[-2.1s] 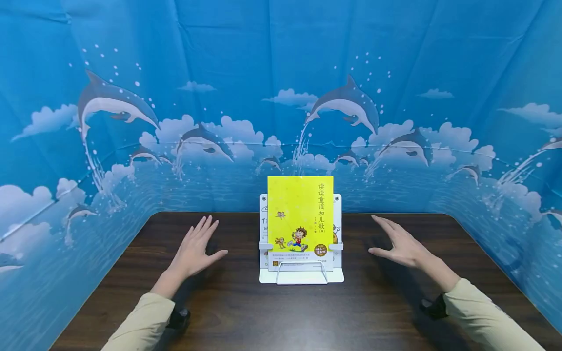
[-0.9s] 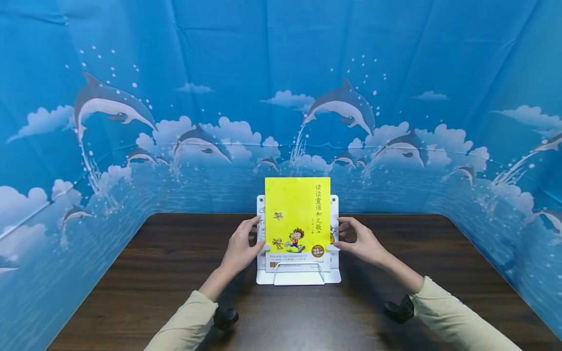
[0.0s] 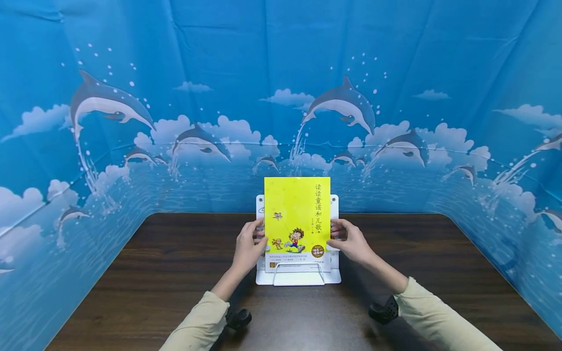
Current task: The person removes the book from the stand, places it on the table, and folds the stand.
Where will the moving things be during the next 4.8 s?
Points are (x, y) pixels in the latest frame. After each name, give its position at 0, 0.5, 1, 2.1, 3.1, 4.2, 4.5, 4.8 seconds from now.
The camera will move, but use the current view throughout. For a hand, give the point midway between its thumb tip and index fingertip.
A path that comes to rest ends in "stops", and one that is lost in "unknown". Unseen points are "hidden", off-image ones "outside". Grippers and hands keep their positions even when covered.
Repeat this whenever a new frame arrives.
yellow children's book: (297, 223) (298, 224) (298, 223) (295, 201) (320, 205) (363, 242) (375, 252) (384, 259)
left hand: (259, 228) (261, 229) (262, 227) (255, 205) (279, 209) (323, 241) (335, 250) (346, 257)
right hand: (323, 231) (323, 231) (323, 229) (322, 207) (350, 208) (390, 239) (400, 249) (408, 257)

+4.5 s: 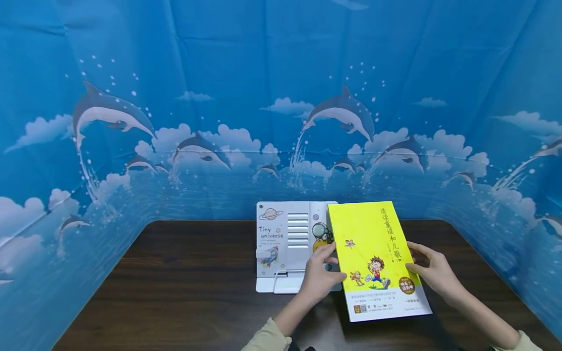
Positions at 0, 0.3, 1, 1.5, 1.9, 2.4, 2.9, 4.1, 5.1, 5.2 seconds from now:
yellow children's book: (376, 258) (385, 266) (394, 278) (393, 285) (392, 286) (393, 286) (394, 287) (394, 281) stops
left hand: (336, 257) (347, 264) (354, 278) (353, 284) (353, 285) (354, 288) (355, 288) (280, 255) (251, 234) (252, 233)
right hand: (401, 255) (410, 264) (417, 274) (416, 281) (415, 283) (417, 282) (416, 283) (365, 245) (331, 237) (331, 237)

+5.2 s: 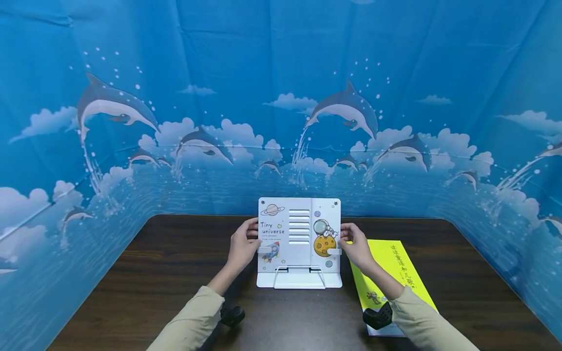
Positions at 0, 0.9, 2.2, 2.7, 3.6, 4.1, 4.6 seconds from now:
white folding book stand: (299, 241) (299, 242) (296, 251) stops
left hand: (254, 229) (253, 233) (255, 260) (251, 253) (250, 232) stops
right hand: (332, 234) (331, 233) (321, 226) (323, 226) (315, 271) (308, 273) (306, 273)

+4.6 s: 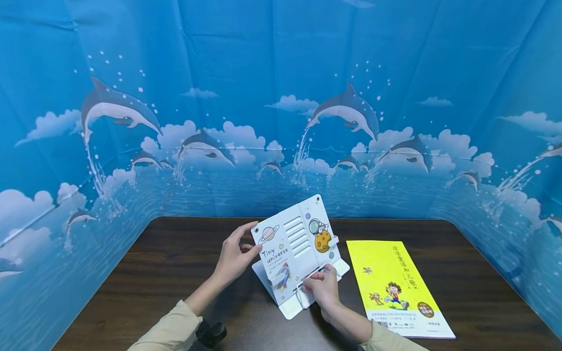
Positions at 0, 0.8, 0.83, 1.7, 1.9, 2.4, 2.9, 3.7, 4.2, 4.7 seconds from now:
left hand: (253, 234) (258, 245) (258, 246) (275, 257) (276, 257) (279, 256) (282, 257) (274, 255) (265, 261) (273, 267)
right hand: (308, 274) (307, 267) (308, 267) (311, 258) (311, 258) (312, 256) (311, 253) (311, 249) (295, 255) (288, 256)

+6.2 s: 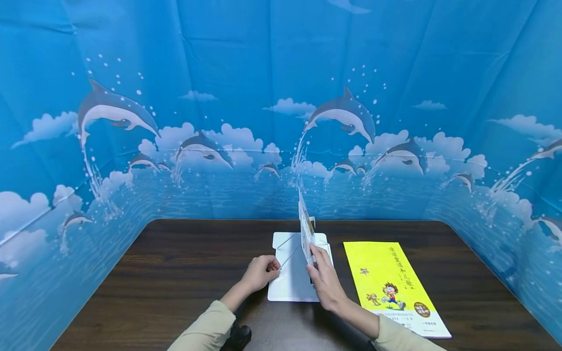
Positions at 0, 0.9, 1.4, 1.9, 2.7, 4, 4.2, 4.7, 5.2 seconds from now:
white folding book stand: (304, 253) (307, 253) (307, 253) (306, 252) (303, 250) (296, 252) (292, 254) (289, 260) (289, 263)
left hand: (272, 272) (273, 272) (273, 274) (273, 271) (287, 240) (269, 249) (262, 254) (246, 270) (243, 282)
right hand: (300, 252) (306, 254) (305, 254) (304, 254) (298, 254) (289, 266) (290, 272) (295, 284) (295, 286)

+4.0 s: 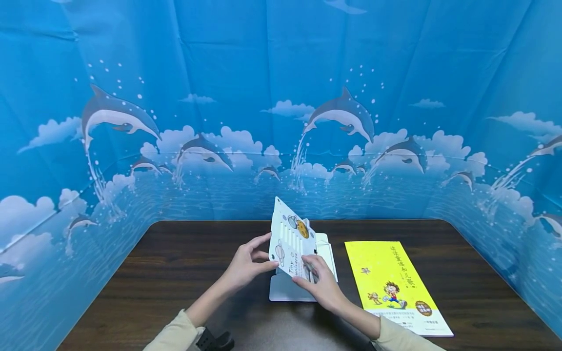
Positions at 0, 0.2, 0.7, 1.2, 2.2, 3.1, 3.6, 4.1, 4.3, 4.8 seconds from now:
white folding book stand: (296, 252) (293, 254) (290, 260) (290, 264) stops
left hand: (270, 249) (263, 254) (247, 270) (244, 282) (244, 285) unknown
right hand: (289, 266) (290, 272) (296, 284) (297, 286) (309, 268) (323, 277) stops

